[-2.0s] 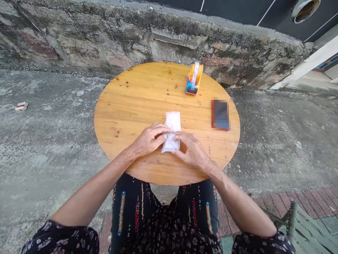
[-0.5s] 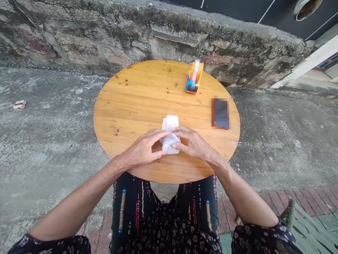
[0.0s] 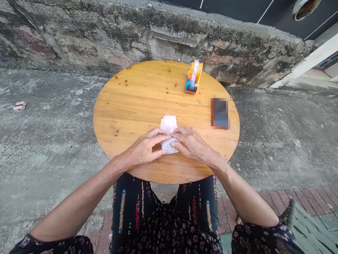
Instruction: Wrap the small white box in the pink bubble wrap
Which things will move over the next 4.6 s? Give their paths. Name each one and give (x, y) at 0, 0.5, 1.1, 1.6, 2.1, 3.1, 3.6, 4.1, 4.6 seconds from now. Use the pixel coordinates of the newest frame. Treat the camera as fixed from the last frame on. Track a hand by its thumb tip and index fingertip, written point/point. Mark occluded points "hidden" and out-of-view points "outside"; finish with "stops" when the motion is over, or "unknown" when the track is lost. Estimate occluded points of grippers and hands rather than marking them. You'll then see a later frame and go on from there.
small white box: (170, 145) (171, 146) (171, 142) (171, 138) (171, 133) (170, 137) (170, 144) (170, 148) (171, 148)
left hand: (166, 150)/(175, 138) (166, 150)/(173, 140) (166, 145)/(172, 137) (168, 141)/(173, 136) (170, 133)/(173, 132) (169, 143)/(172, 133) (167, 151)/(169, 137) (166, 155)/(170, 142) (166, 155)/(170, 142)

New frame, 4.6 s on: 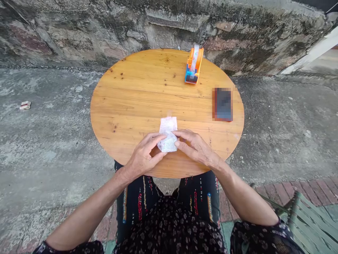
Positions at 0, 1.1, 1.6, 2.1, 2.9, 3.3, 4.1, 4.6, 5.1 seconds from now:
small white box: (168, 143) (168, 145) (169, 144) (170, 142) (168, 131) (169, 129) (169, 128) (170, 133) (171, 134)
left hand: (164, 151)/(168, 137) (164, 151)/(169, 138) (164, 151)/(168, 138) (165, 149)/(169, 135) (169, 135)/(172, 129) (168, 129)/(168, 127) (166, 125)/(166, 123) (166, 129)/(166, 124) (166, 131)/(166, 127)
right hand: (174, 144)/(168, 136) (171, 134)/(171, 141) (183, 137)/(175, 134) (180, 137)/(173, 131) (170, 133)/(166, 128) (171, 127)/(169, 129) (174, 121)/(170, 122) (174, 127)/(174, 131) (174, 128)/(174, 131)

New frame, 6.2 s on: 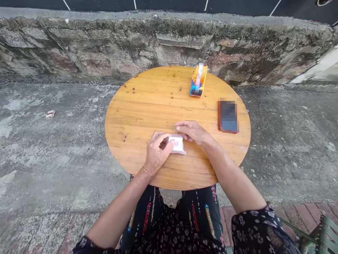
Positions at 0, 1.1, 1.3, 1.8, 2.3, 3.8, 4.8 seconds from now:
left hand: (171, 141)/(172, 137) (172, 141)/(172, 137) (172, 141)/(172, 138) (172, 140)/(171, 139) (174, 149)/(172, 137) stops
right hand: (176, 129)/(175, 127) (176, 133)/(176, 135) (176, 135)/(175, 137) (177, 138)/(172, 141) (178, 138)/(172, 141) (179, 140)/(172, 140) (185, 128)/(178, 130)

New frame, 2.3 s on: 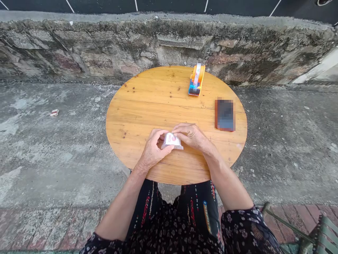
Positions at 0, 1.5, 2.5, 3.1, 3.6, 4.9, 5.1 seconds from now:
left hand: (171, 146)/(169, 134) (171, 145)/(168, 134) (172, 147)/(168, 132) (171, 145)/(167, 132) (159, 144)/(158, 129) (163, 144)/(166, 143) (164, 144)/(166, 144)
right hand: (174, 134)/(169, 137) (175, 136)/(169, 136) (182, 125)/(175, 127) (175, 146)/(170, 126) (181, 148)/(177, 128) (181, 144)/(180, 145) (180, 143)/(180, 144)

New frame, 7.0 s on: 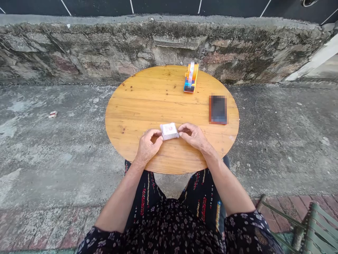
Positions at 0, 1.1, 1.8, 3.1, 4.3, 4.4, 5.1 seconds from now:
left hand: (161, 137)/(161, 135) (161, 137)/(162, 122) (167, 139)/(166, 124) (164, 141)/(166, 128) (163, 143)/(166, 136) stops
right hand: (180, 134)/(180, 133) (180, 137)/(175, 122) (175, 142)/(173, 123) (178, 140)/(175, 128) (182, 144)/(177, 134) (182, 144)/(177, 134) (178, 151)/(176, 136)

